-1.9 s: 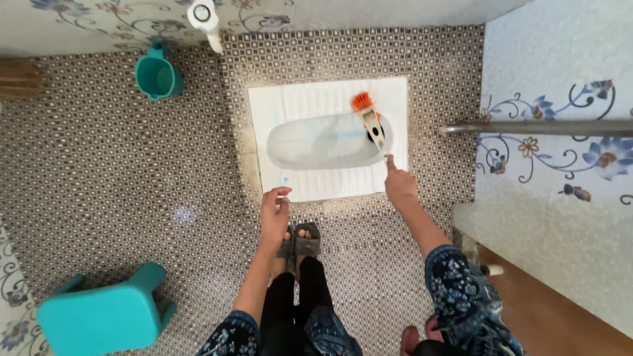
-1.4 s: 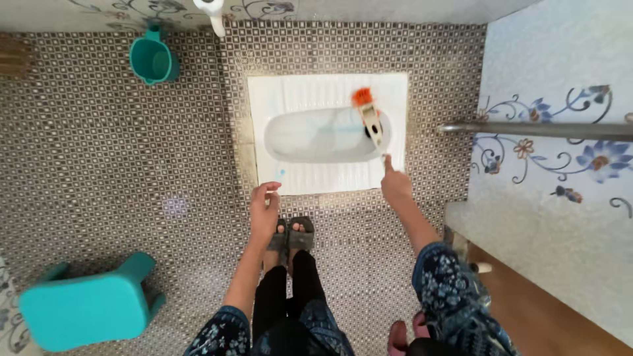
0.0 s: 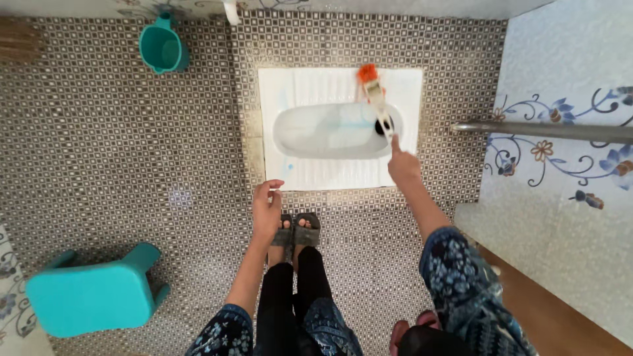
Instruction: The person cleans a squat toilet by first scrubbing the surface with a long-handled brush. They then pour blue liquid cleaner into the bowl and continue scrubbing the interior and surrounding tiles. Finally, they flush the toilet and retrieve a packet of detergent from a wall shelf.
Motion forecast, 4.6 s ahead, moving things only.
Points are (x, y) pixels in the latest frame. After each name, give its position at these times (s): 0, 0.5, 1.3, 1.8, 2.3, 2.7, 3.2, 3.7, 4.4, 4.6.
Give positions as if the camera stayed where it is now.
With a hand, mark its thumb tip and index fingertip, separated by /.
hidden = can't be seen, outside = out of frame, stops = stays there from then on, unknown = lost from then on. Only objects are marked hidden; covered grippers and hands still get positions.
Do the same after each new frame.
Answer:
toilet brush with orange bristles and cream handle: (380, 105) (368, 128) (374, 89) (371, 115) (367, 124) (365, 96) (369, 86) (369, 85) (356, 86) (355, 115)
left hand: (278, 191)/(281, 182) (277, 191)/(280, 183) (285, 181)/(289, 172) (289, 191)/(292, 181) (289, 204)/(292, 196) (288, 201)/(292, 191) (291, 190)/(294, 181) (281, 194)/(283, 185) (279, 199)/(282, 192) (279, 202)/(281, 194)
right hand: (397, 160)/(398, 134) (383, 183)/(386, 158) (387, 147)/(391, 121) (387, 173)/(389, 147) (381, 185)/(384, 155) (380, 158)/(383, 128) (383, 153)/(385, 122) (385, 146)/(387, 115) (377, 151)/(377, 120) (373, 175)/(373, 145)

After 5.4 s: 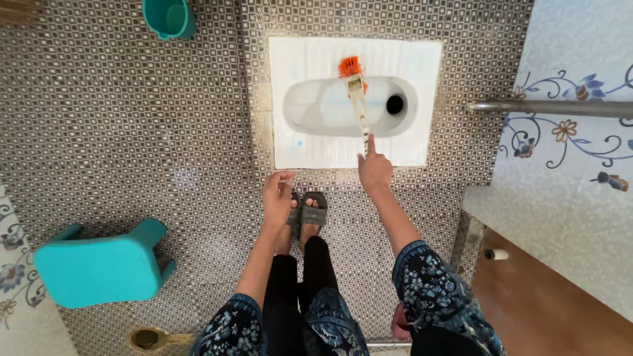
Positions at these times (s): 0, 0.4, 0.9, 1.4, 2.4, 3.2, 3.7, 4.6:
toilet brush with orange bristles and cream handle: (359, 102) (361, 103) (363, 74) (359, 106) (357, 99) (353, 101) (349, 102) (353, 64)
left hand: (289, 184)/(292, 176) (290, 184)/(292, 175) (293, 178)/(297, 170) (297, 168)/(300, 159) (299, 112)/(303, 100) (296, 118)/(301, 107) (298, 125)/(303, 115) (301, 111)/(304, 106)
right hand: (361, 158)/(375, 135) (367, 152)/(377, 135) (374, 119)/(382, 102) (369, 151)/(378, 135) (373, 142)/(376, 123) (362, 150)/(369, 129) (361, 152)/(368, 129) (367, 118)/(373, 96)

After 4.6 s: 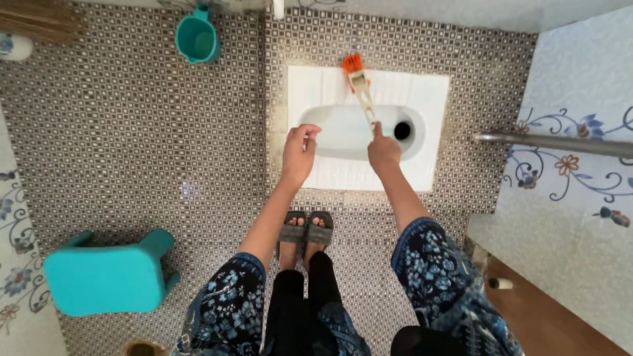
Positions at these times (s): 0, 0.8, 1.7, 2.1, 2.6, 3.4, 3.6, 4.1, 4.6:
toilet brush with orange bristles and cream handle: (363, 94) (367, 103) (362, 111) (365, 113) (359, 97) (350, 131) (349, 130) (356, 89) (350, 108)
left hand: (313, 136)/(316, 131) (308, 151)/(312, 143) (304, 147)/(308, 140) stops
right hand: (374, 145)/(380, 124) (377, 151)/(383, 130) (380, 163)/(381, 139) (377, 169)/(381, 142) (373, 152)/(376, 126) (363, 186)/(366, 160) (366, 190)/(369, 163) (369, 145)/(372, 120) (364, 163)/(367, 136)

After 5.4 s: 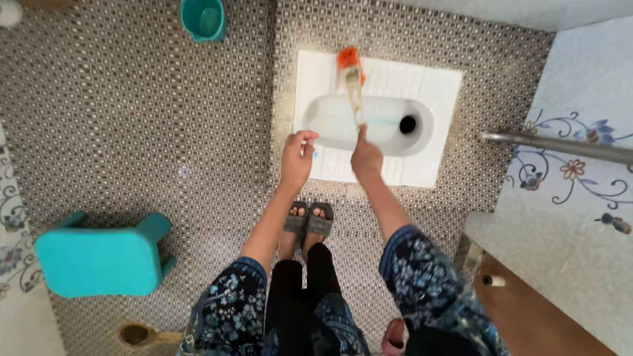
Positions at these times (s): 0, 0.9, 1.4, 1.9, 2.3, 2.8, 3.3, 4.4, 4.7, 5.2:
toilet brush with orange bristles and cream handle: (354, 91) (351, 127) (345, 117) (349, 87) (341, 121) (338, 121) (316, 121) (310, 100) (299, 85) (305, 91)
left hand: (312, 142)/(316, 135) (309, 150)/(313, 143) (309, 149)/(312, 141) (312, 142)/(315, 135) (306, 146)/(310, 136) (303, 142)/(306, 134) (298, 138)/(301, 131) (246, 121)/(249, 114) (239, 125)/(244, 116) (238, 120)/(242, 113)
right hand: (361, 152)/(368, 124) (363, 189)/(368, 161) (356, 178)/(361, 150) (361, 151)/(366, 122) (352, 184)/(359, 156) (349, 182)/(356, 154) (322, 169)/(328, 145) (310, 141)/(317, 122) (315, 140)/(314, 118) (322, 142)/(322, 119)

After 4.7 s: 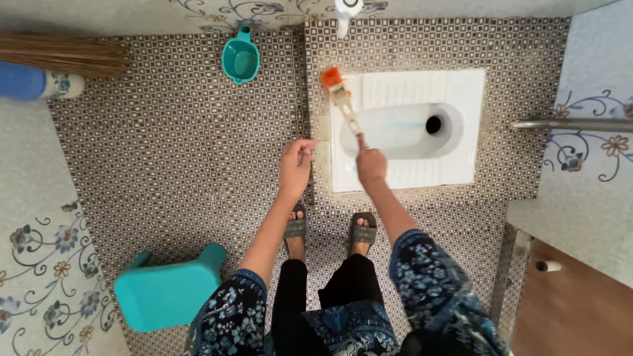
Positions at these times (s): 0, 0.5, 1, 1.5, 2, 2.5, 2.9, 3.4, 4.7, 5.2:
toilet brush with orange bristles and cream handle: (345, 106) (350, 110) (347, 133) (351, 152) (341, 111) (358, 105) (349, 138) (354, 124) (351, 126) (340, 134)
right hand: (367, 155)/(363, 134) (373, 154)/(369, 133) (369, 183)/(366, 160) (381, 202)/(371, 175) (363, 161)/(359, 136) (368, 160)/(368, 136) (365, 192)/(364, 167) (374, 171)/(372, 150) (363, 175)/(363, 153) (357, 184)/(356, 161)

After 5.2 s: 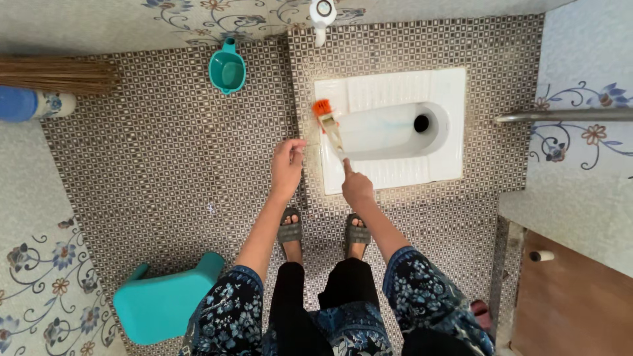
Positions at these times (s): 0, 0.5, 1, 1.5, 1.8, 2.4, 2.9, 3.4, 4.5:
toilet brush with orange bristles and cream handle: (333, 133) (338, 171) (345, 133) (347, 197) (359, 215) (358, 179) (359, 225) (367, 202) (375, 207)
left hand: (300, 153)/(304, 145) (305, 161)/(308, 153) (306, 171)/(309, 165) (328, 201)/(330, 195) (340, 215)/(343, 209) (333, 220)/(337, 213) (337, 230)/(340, 224) (336, 238)/(340, 233) (346, 243)/(348, 239)
right hand: (353, 181)/(351, 158) (358, 216)/(355, 193) (363, 181)/(360, 159) (371, 235)/(364, 215) (382, 252)/(377, 234) (375, 218)/(371, 199) (382, 272)/(377, 248) (381, 241)/(379, 223) (388, 250)/(389, 228)

